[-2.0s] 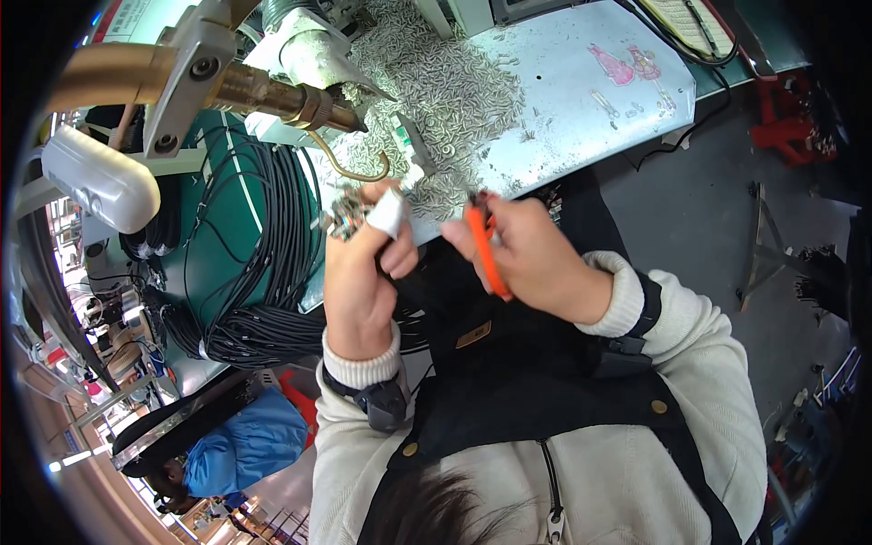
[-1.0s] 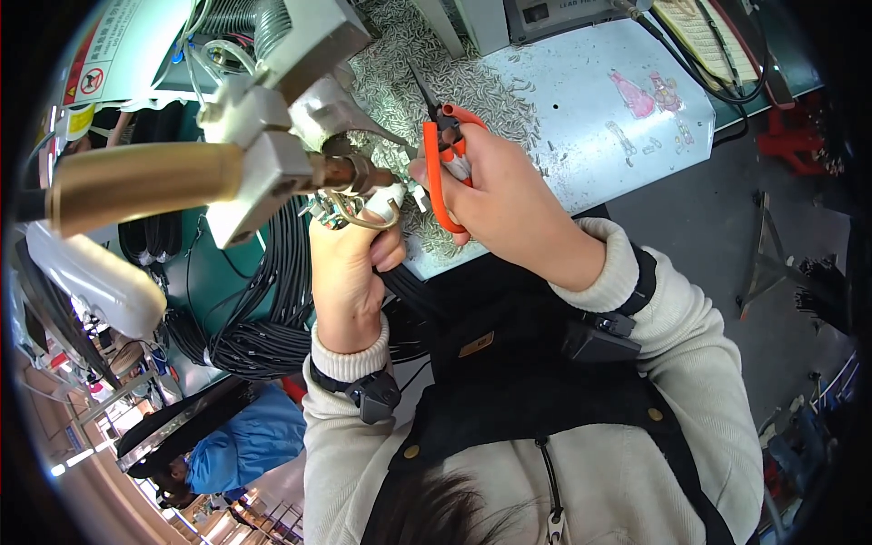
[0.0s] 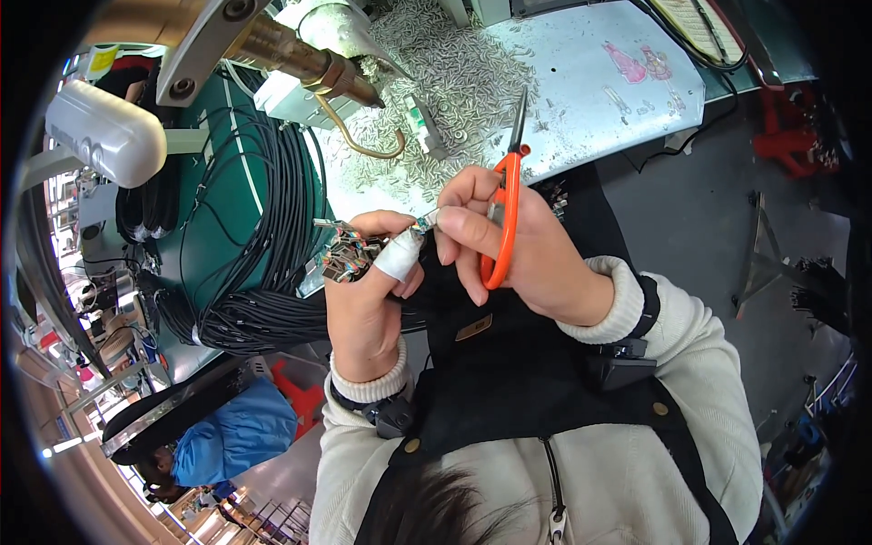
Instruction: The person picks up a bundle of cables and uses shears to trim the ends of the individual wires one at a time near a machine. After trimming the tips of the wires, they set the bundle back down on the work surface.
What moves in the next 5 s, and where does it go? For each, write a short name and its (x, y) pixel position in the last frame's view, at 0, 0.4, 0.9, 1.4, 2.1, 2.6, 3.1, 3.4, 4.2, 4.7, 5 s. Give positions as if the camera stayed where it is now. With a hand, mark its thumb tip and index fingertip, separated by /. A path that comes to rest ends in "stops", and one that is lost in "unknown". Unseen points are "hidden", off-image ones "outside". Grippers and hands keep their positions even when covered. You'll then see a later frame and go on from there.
orange-handled shears: (511, 191) (534, 172) (453, 288) (527, 224) (473, 194) (481, 280) (470, 270) (503, 239) (496, 195) (441, 92) (441, 95)
bundle of black cables: (346, 253) (365, 235) (305, 281) (320, 236) (358, 278) (346, 247) (363, 269) (347, 241) (342, 159) (347, 146) (346, 152)
left hand: (408, 248)/(398, 225) (421, 219)/(416, 206) (327, 282)/(356, 236) (386, 251)/(404, 236) (413, 247)/(397, 232) (421, 243)/(405, 232) (429, 243)/(412, 225) (419, 244)/(412, 226) (387, 146)/(393, 137) (379, 137)/(387, 132) (381, 140)/(387, 135)
right hand: (446, 214)/(444, 221) (483, 189)/(487, 194) (439, 306)/(416, 281) (460, 241)/(453, 225) (435, 232)/(455, 254) (452, 245)/(432, 230) (458, 234)/(443, 218) (446, 240)/(448, 219) (451, 196)/(466, 206) (418, 114)/(432, 126) (417, 117)/(435, 126)

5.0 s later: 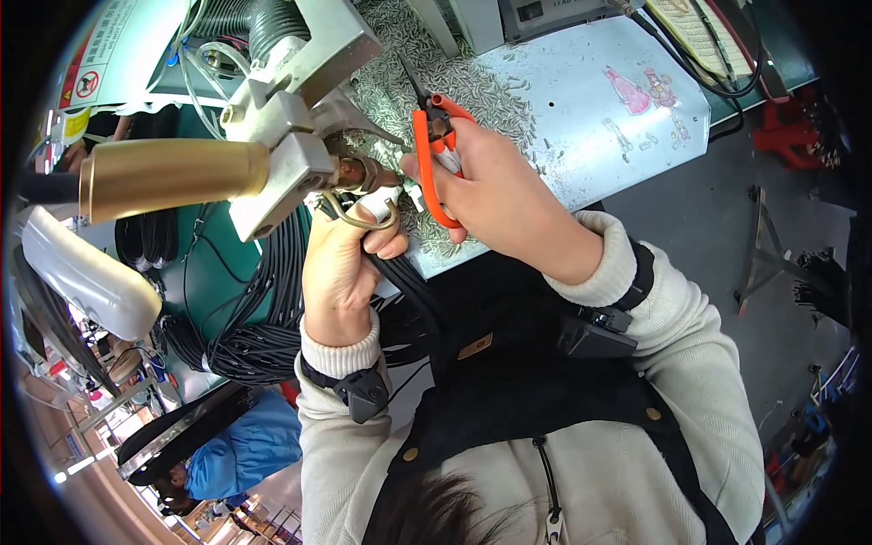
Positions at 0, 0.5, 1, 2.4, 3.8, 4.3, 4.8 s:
orange-handled shears: (432, 139) (464, 164) (477, 212) (481, 331) (439, 139) (439, 139) (472, 171)
bundle of black cables: (338, 206) (328, 227) (410, 298) (372, 300) (339, 199) (339, 206) (336, 242)
left hand: (372, 193)/(379, 182) (391, 224)/(402, 204) (462, 297)/(472, 274) (433, 291)/(418, 273) (373, 189)/(377, 182) (372, 195)/(376, 183) (392, 236)/(399, 213)
right hand: (408, 167)/(427, 171) (426, 186)/(436, 184) (431, 253)/(440, 243) (470, 281)/(453, 274) (419, 165)/(441, 165) (412, 166)/(431, 171) (434, 192)/(446, 187)

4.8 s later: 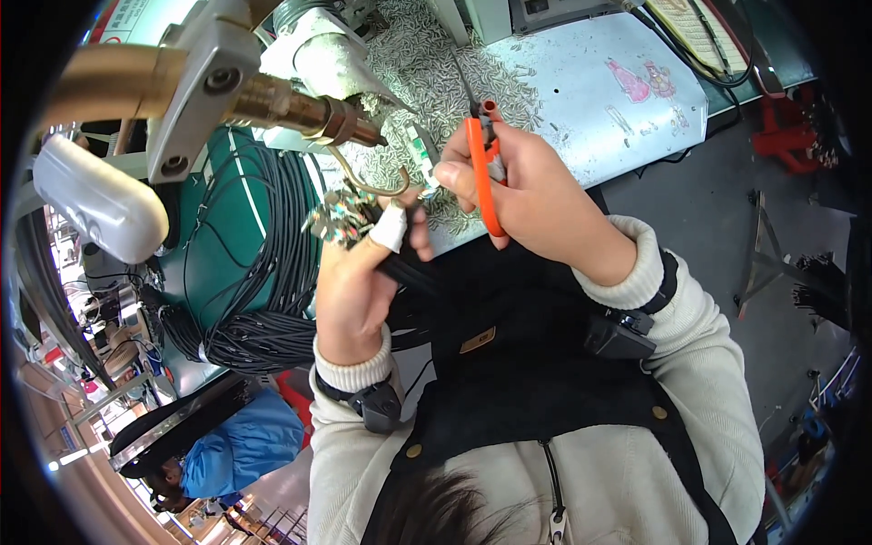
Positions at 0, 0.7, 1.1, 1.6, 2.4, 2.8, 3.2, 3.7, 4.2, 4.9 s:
orange-handled shears: (481, 150) (479, 239) (476, 259) (487, 318) (470, 279) (492, 166) (446, 116) (447, 120) (475, 261) (485, 209)
bundle of black cables: (343, 217) (396, 283) (368, 283) (367, 283) (351, 285) (345, 178) (345, 182) (341, 179) (392, 262) (393, 284)
left hand: (400, 213)/(407, 191) (453, 283)/(456, 262) (425, 267)/(409, 252) (430, 283)/(420, 264) (414, 264)/(403, 250) (390, 170)/(393, 156) (383, 170)/(387, 162) (386, 172)/(389, 164) (436, 254)/(427, 233) (442, 264)/(426, 252)
right hand: (444, 168)/(455, 166) (452, 235)/(480, 230) (445, 264)/(455, 264) (472, 264)/(458, 256) (452, 297)/(484, 283) (447, 192)/(468, 204) (423, 146)/(438, 153) (424, 152)/(437, 154) (431, 236)/(448, 225) (452, 227)/(473, 276)

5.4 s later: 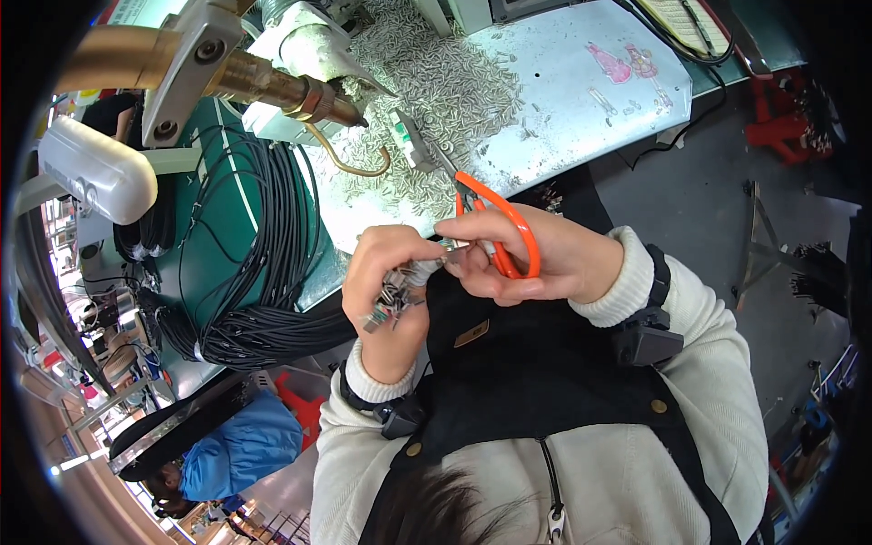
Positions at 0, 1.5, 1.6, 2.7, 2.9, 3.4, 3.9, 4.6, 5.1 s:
orange-handled shears: (477, 198) (471, 256) (472, 255) (434, 110) (435, 107) (489, 154) (489, 188) (474, 198) (494, 274)
bundle of black cables: (395, 293) (358, 266) (359, 265) (333, 170) (328, 167) (345, 243) (385, 281) (426, 314) (368, 250)
left hand: (426, 252)/(415, 241) (420, 245)/(406, 228) (419, 244)/(404, 227) (373, 160)/(378, 150) (376, 159)/(380, 149) (404, 231)/(401, 199) (439, 251)/(426, 229) (422, 287)/(447, 254) (425, 252)/(418, 230)
right hand: (447, 223)/(468, 273) (461, 268)/(482, 244) (459, 269)/(482, 245) (412, 132)/(423, 141) (413, 130)/(423, 139) (449, 174)/(451, 164) (451, 223)/(463, 228) (444, 225)/(487, 273) (454, 239)/(452, 228)

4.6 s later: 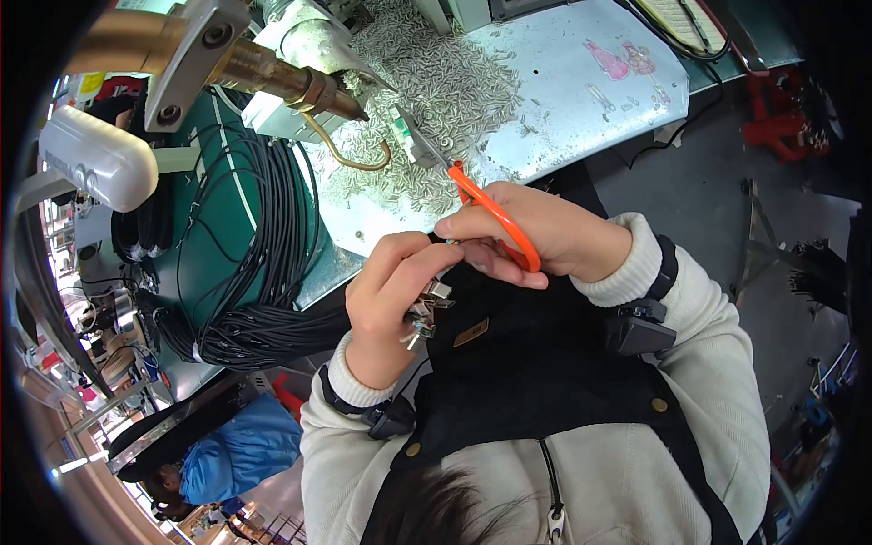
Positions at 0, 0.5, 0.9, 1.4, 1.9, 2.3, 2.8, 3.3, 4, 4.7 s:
orange-handled shears: (473, 193) (493, 269) (501, 280) (509, 258) (513, 248) (522, 263) (466, 255) (437, 102) (434, 110) (491, 226)
bundle of black cables: (425, 311) (367, 247) (373, 261) (381, 288) (396, 309) (358, 259) (350, 254) (333, 162) (332, 171) (371, 255)
left hand: (421, 284)/(446, 249) (424, 248)/(416, 226) (434, 255)/(420, 233) (439, 261)/(418, 241) (432, 265)/(419, 250) (417, 260)/(412, 238) (408, 235)/(396, 218) (375, 147)/(379, 144) (375, 154)/(374, 153) (423, 240)/(416, 204)
right hand: (443, 220)/(486, 269) (452, 235)/(451, 224) (467, 239)/(455, 227) (461, 244)/(454, 225) (457, 252)/(450, 232) (450, 258)/(449, 230) (451, 267)/(478, 258) (413, 129)/(436, 137) (408, 137)/(425, 133) (439, 204)/(438, 174)

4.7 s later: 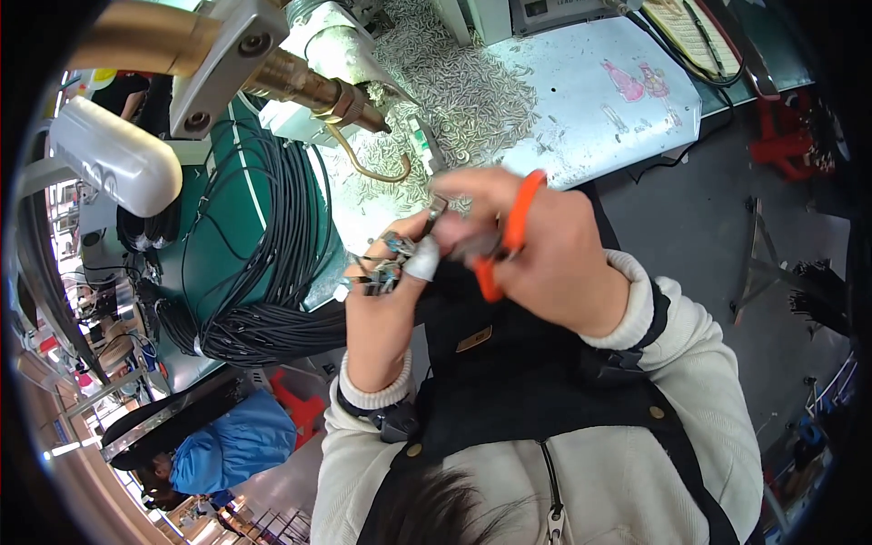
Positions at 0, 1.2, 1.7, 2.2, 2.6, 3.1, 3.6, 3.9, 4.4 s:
orange-handled shears: (504, 243) (539, 252) (525, 219) (495, 298) (494, 298) (513, 250) (476, 265) (486, 248) (446, 113)
bundle of black cables: (384, 264) (424, 283) (392, 261) (380, 259) (380, 259) (381, 254) (370, 261) (360, 214) (355, 167)
left hand: (435, 251)/(429, 215) (471, 270)/(477, 240) (449, 262)/(442, 239) (437, 265)/(428, 250) (441, 260)/(430, 245) (431, 254)/(422, 241) (429, 253)/(416, 232) (413, 215)/(413, 200) (389, 161)/(393, 154)
right hand: (455, 219)/(456, 190) (488, 254)/(491, 241) (481, 228)/(491, 225) (477, 252)/(461, 242) (487, 245)/(457, 233) (465, 241)/(464, 231) (459, 288)/(488, 254) (457, 256)/(477, 244) (426, 135)/(441, 146)

